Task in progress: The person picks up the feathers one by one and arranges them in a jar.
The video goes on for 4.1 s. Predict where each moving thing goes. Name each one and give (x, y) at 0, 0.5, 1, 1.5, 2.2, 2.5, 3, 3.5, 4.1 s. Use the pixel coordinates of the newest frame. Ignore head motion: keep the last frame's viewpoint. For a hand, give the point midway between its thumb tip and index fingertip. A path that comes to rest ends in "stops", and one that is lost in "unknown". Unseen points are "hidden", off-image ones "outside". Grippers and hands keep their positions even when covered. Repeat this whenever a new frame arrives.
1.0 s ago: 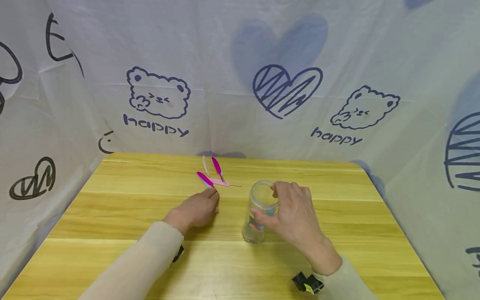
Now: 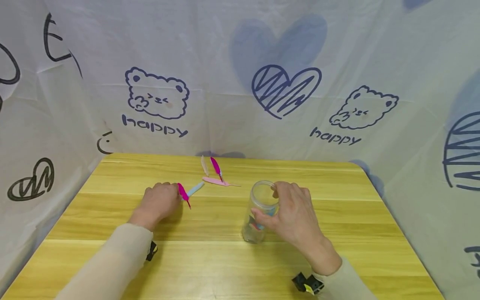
magenta feather: (184, 193) (187, 190) (191, 192) (192, 193) (196, 183) (202, 177) (215, 170) (235, 165) (274, 171)
light blue feather: (195, 189) (198, 191) (197, 199) (191, 193) stops
left hand: (181, 196) (187, 196) (184, 195) (183, 196) (187, 188) (197, 179) (207, 174) (226, 170) (259, 174)

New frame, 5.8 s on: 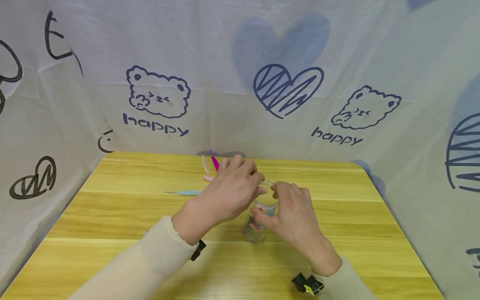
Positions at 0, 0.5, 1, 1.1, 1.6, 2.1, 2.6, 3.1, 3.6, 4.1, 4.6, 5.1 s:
light blue feather: (187, 193) (187, 193) (187, 193) (187, 193) (195, 197) (203, 203) (206, 206) (208, 214) (206, 215) (202, 219) (199, 219) (225, 193)
left hand: (258, 186) (242, 177) (194, 173) (190, 176) (187, 191) (193, 204) (191, 206) (187, 211) (190, 200) (187, 202) (183, 205) (205, 184)

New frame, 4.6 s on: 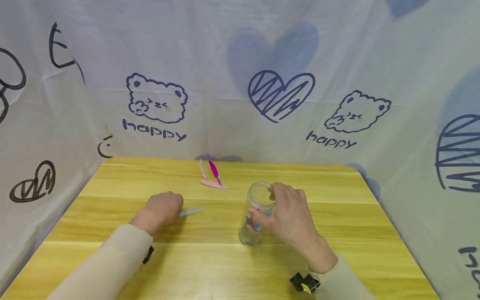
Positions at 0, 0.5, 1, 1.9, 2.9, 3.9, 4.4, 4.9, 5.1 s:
light blue feather: (191, 212) (212, 182) (220, 177) (253, 164) (287, 175) (286, 178) (273, 179) (266, 182) (266, 182)
left hand: (180, 208) (201, 186) (206, 182) (234, 172) (264, 181) (265, 184) (256, 186) (253, 188) (252, 189)

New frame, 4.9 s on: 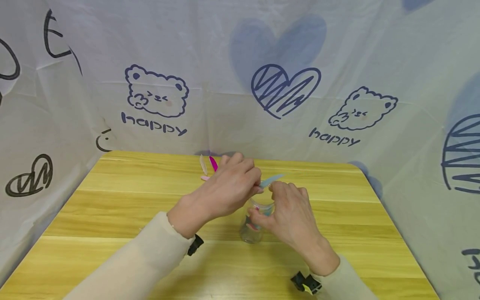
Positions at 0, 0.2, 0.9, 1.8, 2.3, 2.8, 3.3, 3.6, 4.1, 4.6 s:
light pink feather: (205, 178) (205, 178) (205, 178) (205, 178) (205, 178) (205, 178) (205, 178) (216, 180) (213, 188) (196, 194)
left hand: (255, 186) (255, 187) (255, 185) (238, 165) (207, 165) (214, 183) (234, 189) (240, 192) (228, 205) (201, 209)

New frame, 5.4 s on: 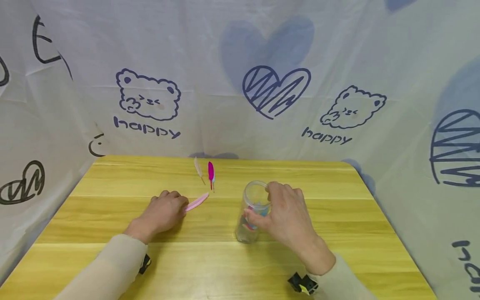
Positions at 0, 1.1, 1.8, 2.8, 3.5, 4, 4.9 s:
light pink feather: (197, 203) (200, 210) (207, 179) (250, 165) (277, 165) (260, 178) (255, 205)
left hand: (188, 205) (190, 206) (199, 183) (236, 170) (261, 174) (247, 185) (247, 185)

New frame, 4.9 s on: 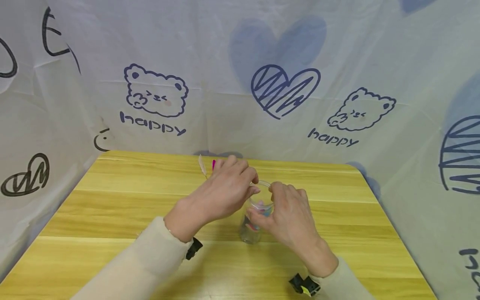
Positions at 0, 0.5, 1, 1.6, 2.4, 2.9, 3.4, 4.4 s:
pale cream feather: (202, 164) (202, 164) (202, 164) (202, 164) (202, 167) (190, 180) (183, 198) (192, 204)
left hand: (253, 185) (243, 173) (206, 164) (203, 179) (208, 185) (190, 198) (174, 213) (179, 201)

